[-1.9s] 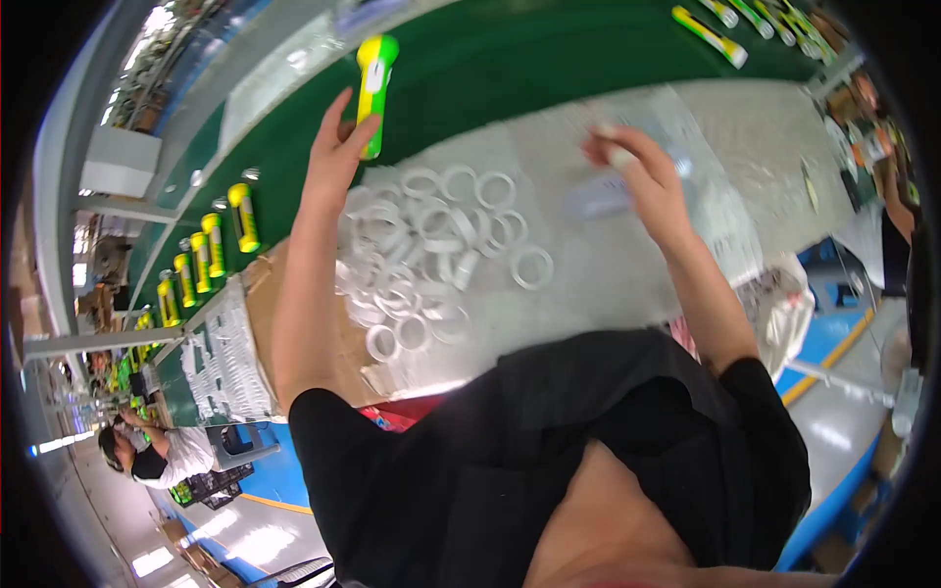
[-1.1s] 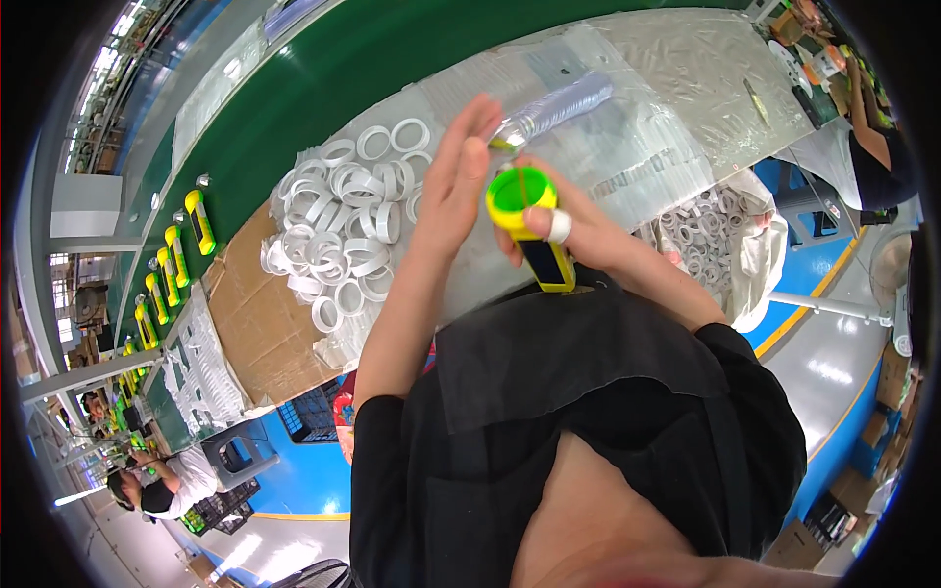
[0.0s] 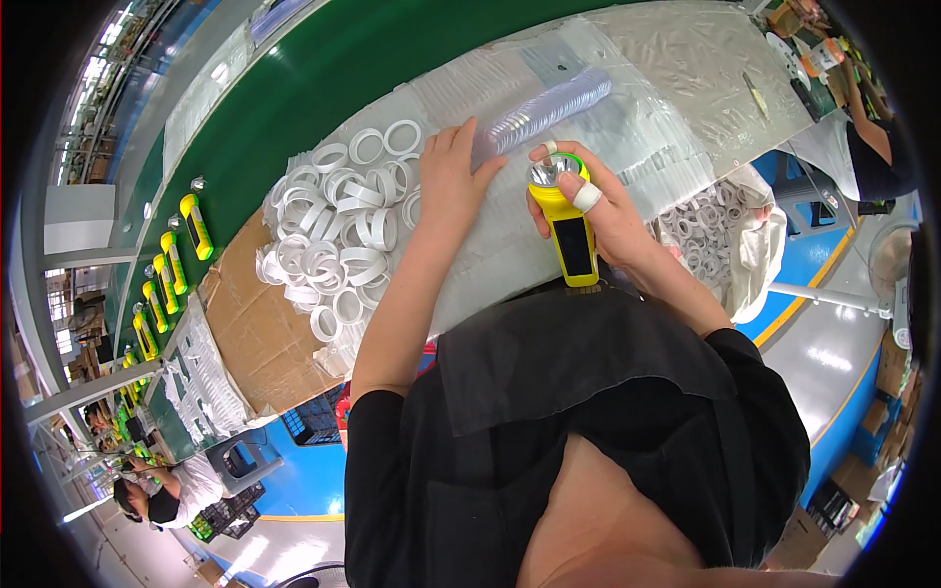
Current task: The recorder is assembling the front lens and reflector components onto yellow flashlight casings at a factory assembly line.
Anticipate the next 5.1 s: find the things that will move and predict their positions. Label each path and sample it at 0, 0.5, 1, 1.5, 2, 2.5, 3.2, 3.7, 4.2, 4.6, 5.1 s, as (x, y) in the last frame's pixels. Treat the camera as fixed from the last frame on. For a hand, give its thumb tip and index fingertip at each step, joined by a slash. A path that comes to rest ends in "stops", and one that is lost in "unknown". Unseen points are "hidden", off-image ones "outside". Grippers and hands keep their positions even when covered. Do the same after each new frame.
yellow and green flashlight: (566, 223) (536, 237) (514, 248) (482, 185) (487, 181) (518, 177) (525, 178) (567, 268) outside outside outside
yellow and green flashlight: (196, 226) (196, 226) (196, 226) (196, 226) (196, 226) (196, 226) (196, 226) (196, 226) (196, 226) (223, 149) (526, 143)
white plastic ring: hidden hidden hidden (401, 178) (440, 146) (523, 132) (530, 126) (668, 227) outside outside outside
clear round lens: (479, 147) (497, 188) (495, 198) (469, 148) (463, 144) (523, 131) (530, 125) hidden hidden hidden outside
left hand: (501, 160)/(472, 120) (501, 206)/(507, 163) (484, 213)/(486, 165) (414, 213)/(425, 182) (468, 187)/(449, 153) (543, 183)/(521, 135) (550, 167)/(524, 127) (571, 316)/(603, 217) (268, 132)/(226, 124) (249, 152)/(216, 140) (477, 145)/(436, 95)
right hand: (559, 168)/(530, 154) (511, 199)/(491, 184) (501, 202)/(477, 186) (460, 163)/(446, 130) (463, 159)/(443, 112) (560, 153)/(522, 116) (541, 158)/(535, 105) (633, 278)/(577, 170) outside outside (525, 105)/(496, 97)

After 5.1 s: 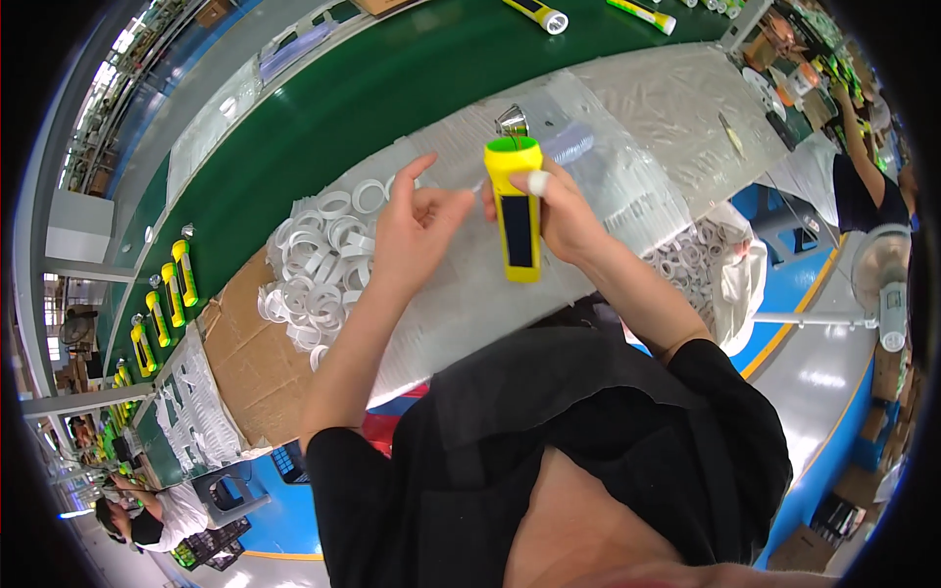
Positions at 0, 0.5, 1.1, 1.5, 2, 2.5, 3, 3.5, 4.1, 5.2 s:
yellow and green flashlight: (516, 207) (528, 313) (559, 278) (544, 285) (515, 296) (516, 232) (515, 225) (536, 225) (544, 227) (544, 182)
white plastic ring: hidden (404, 193) (404, 193) (404, 193) (404, 193) (402, 184) (470, 173) (526, 166) (550, 178) (605, 147)
clear round lens: hidden hidden (469, 198) (505, 223) (502, 197) (499, 172) (479, 178) (517, 157) (541, 166) hidden
left hand: (471, 201)/(434, 152) (464, 240)/(493, 234) (490, 210)/(462, 168) (498, 237)/(496, 192) (484, 245)/(504, 219) (416, 178)/(405, 145) (490, 207)/(477, 173) (535, 217)/(523, 166) (562, 211)/(545, 176) (533, 205)/(530, 131)
right hand: (515, 166)/(489, 156) (498, 290)/(471, 262) (547, 216)/(521, 205) (518, 236)/(494, 223) (490, 238)/(466, 228) (493, 187)/(478, 164) (482, 188)/(467, 162) (542, 186)/(529, 143) (563, 189)/(557, 157) (582, 118)/(537, 82)

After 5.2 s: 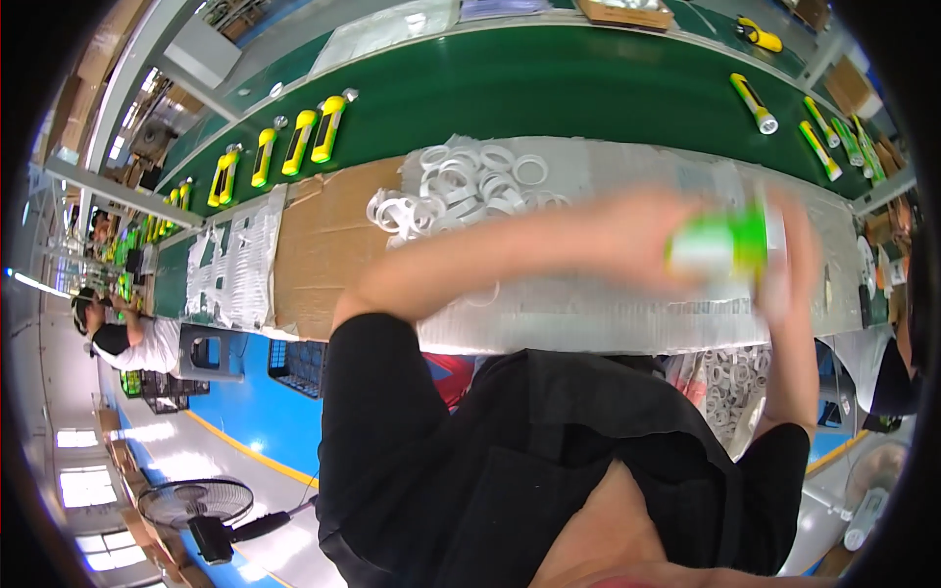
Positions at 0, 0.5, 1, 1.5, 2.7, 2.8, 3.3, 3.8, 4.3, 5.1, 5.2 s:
yellow and green flashlight: (713, 245) (689, 66) (749, 101) stops
yellow and green flashlight: (328, 128) (334, 122) (532, 58) (669, 322) (678, 320) (671, 322) (650, 307) (671, 258) (648, 261) (658, 260) (665, 264)
white plastic ring: (770, 247) (711, 87) (764, 124) stops
white plastic ring: hidden hidden hidden (541, 170) (541, 170) (541, 170) (541, 170) (542, 156) (696, 166) (661, 163) (639, 207)
clear round lens: hidden hidden hidden hidden (632, 226) (656, 259) (658, 236) (659, 213) (635, 232) (645, 225) (643, 220)
left hand: (687, 257)/(712, 200) (373, 114)/(345, 88) (523, 98)/(505, 55) (677, 187)/(702, 210) (641, 250)/(643, 204) (649, 269)/(664, 232) (636, 245)/(657, 236) (552, 163)/(555, 131) (694, 185)/(678, 162) (655, 194)/(653, 173) (635, 243)/(646, 211)
right hand: (765, 217)/(739, 167) (707, 81)/(728, 87) (613, 99)/(607, 94) (690, 293)/(638, 266) (678, 273)/(656, 248) (668, 274)/(646, 252) (646, 248)/(625, 228) (652, 220)/(643, 192) (624, 248)/(625, 204) (630, 238)/(633, 200) (634, 235)/(633, 198)

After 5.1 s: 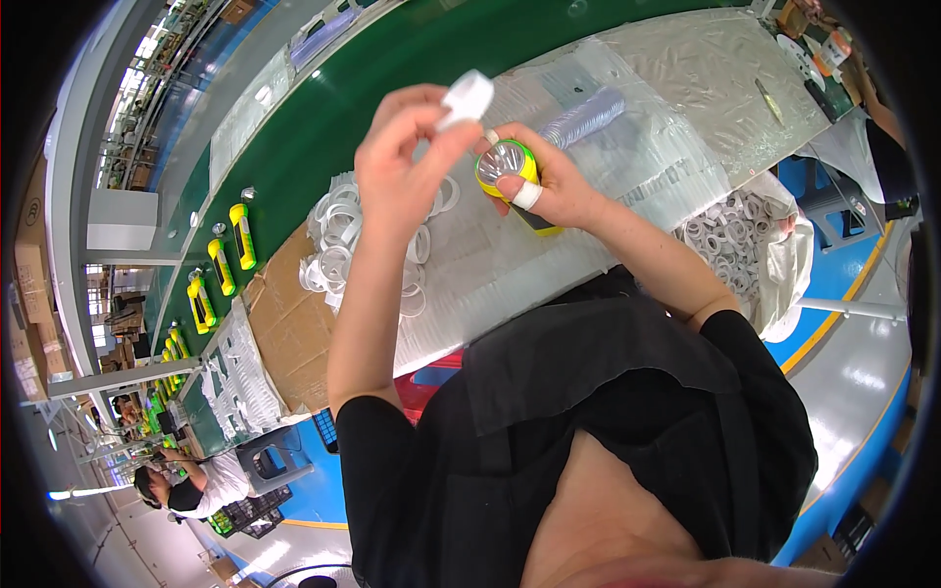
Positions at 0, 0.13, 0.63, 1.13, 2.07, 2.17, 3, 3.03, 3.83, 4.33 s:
yellow and green flashlight: (519, 191) (525, 190) (538, 188) (550, 192) (558, 188) (560, 190) (583, 239) (582, 270) outside outside
yellow and green flashlight: (243, 235) (243, 235) (243, 235) (243, 235) (243, 235) (243, 235) (243, 235) (243, 235) (258, 210) (466, 115)
white plastic ring: (465, 101) (479, 152) (526, 149) (548, 151) (557, 130) (559, 130) (627, 178) (652, 213) outside outside
clear round lens: (503, 162) (497, 159) (527, 148) (549, 148) hidden hidden hidden hidden hidden outside
left hand: (478, 133)/(463, 115) (496, 187)/(484, 152) (536, 198)/(517, 149) (566, 182)/(545, 146) (579, 166)/(561, 137) (579, 167)/(560, 137) (595, 311)/(605, 197) (605, 354)/(638, 244) (278, 217)/(262, 222) (487, 153)/(472, 132)
right hand: (494, 184)/(479, 147) (494, 180)/(477, 145) (552, 172)/(524, 127) (577, 154)/(561, 132) (556, 148)/(589, 112) (558, 150)/(593, 109) (619, 229)/(567, 134) (641, 269)/(564, 149) outside (472, 80)/(468, 85)

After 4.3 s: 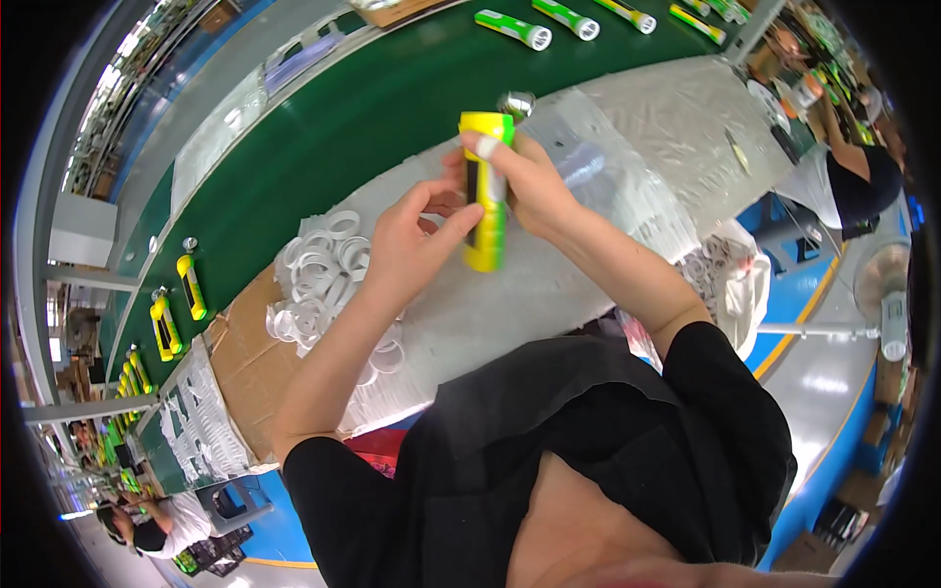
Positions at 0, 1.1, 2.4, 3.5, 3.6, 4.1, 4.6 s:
yellow and green flashlight: (485, 191) (569, 312) (543, 316) (540, 307) (541, 307) (550, 313) (525, 304)
clear round lens: hidden (491, 218) (512, 264) (510, 263) (511, 263) (518, 276) (517, 254)
left hand: (477, 212)/(460, 187) (507, 223)/(476, 188) (489, 269)/(509, 234) (483, 269)/(508, 229) (483, 270)/(511, 230) (508, 288)/(525, 245) (500, 277)/(511, 222)
right hand: (471, 136)/(461, 138) (558, 233)/(531, 223) (523, 279)/(493, 259) (517, 283)/(500, 256) (518, 284)/(502, 258) (512, 295)/(500, 272) (514, 266)/(490, 234)

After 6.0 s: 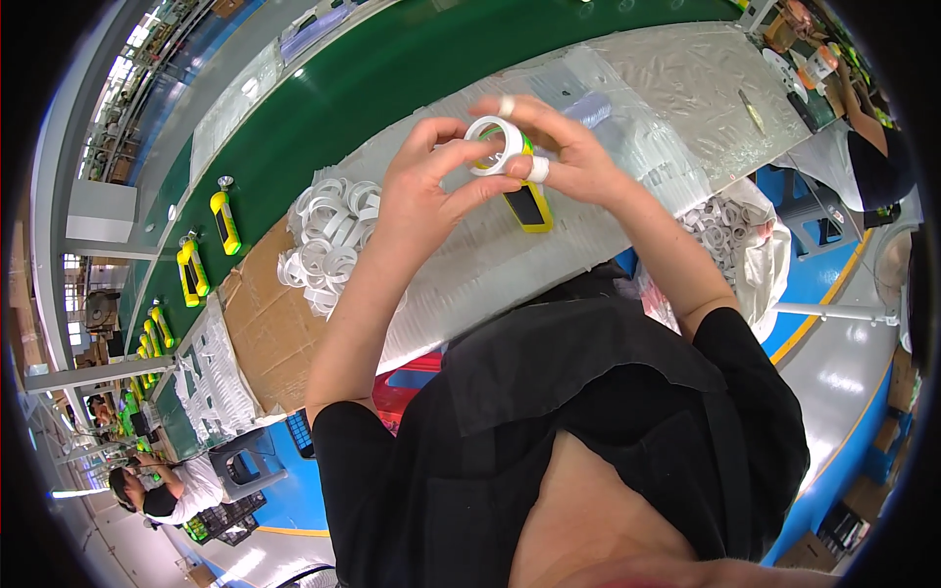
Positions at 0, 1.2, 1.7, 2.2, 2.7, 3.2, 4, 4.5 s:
yellow and green flashlight: (522, 185) (538, 181) (504, 176) outside outside outside hidden hidden
yellow and green flashlight: (225, 222) (225, 222) (225, 222) (229, 206) (322, 79) (540, 216) (569, 224) (571, 224)
white plastic ring: (493, 146) (540, 132) (555, 131) outside outside outside hidden hidden
clear round lens: (500, 150) (541, 126) (536, 73) (530, 30) outside outside hidden hidden
clear round lens: hidden hidden hidden hidden hidden hidden (497, 158) (523, 170)
left hand: (508, 185)/(494, 147) (564, 163)/(543, 125) (524, 223)/(520, 127) (264, 193)/(227, 193) (364, 110)/(329, 79) (514, 134)/(517, 99) (521, 161)/(491, 125) (527, 187)/(522, 143)
right hand: (514, 155)/(495, 96) (537, 154)/(549, 114) (556, 151)/(526, 103) outside (419, 64)/(423, 67) (533, 223)/(496, 190) (559, 171)/(533, 162) (548, 181)/(523, 174)

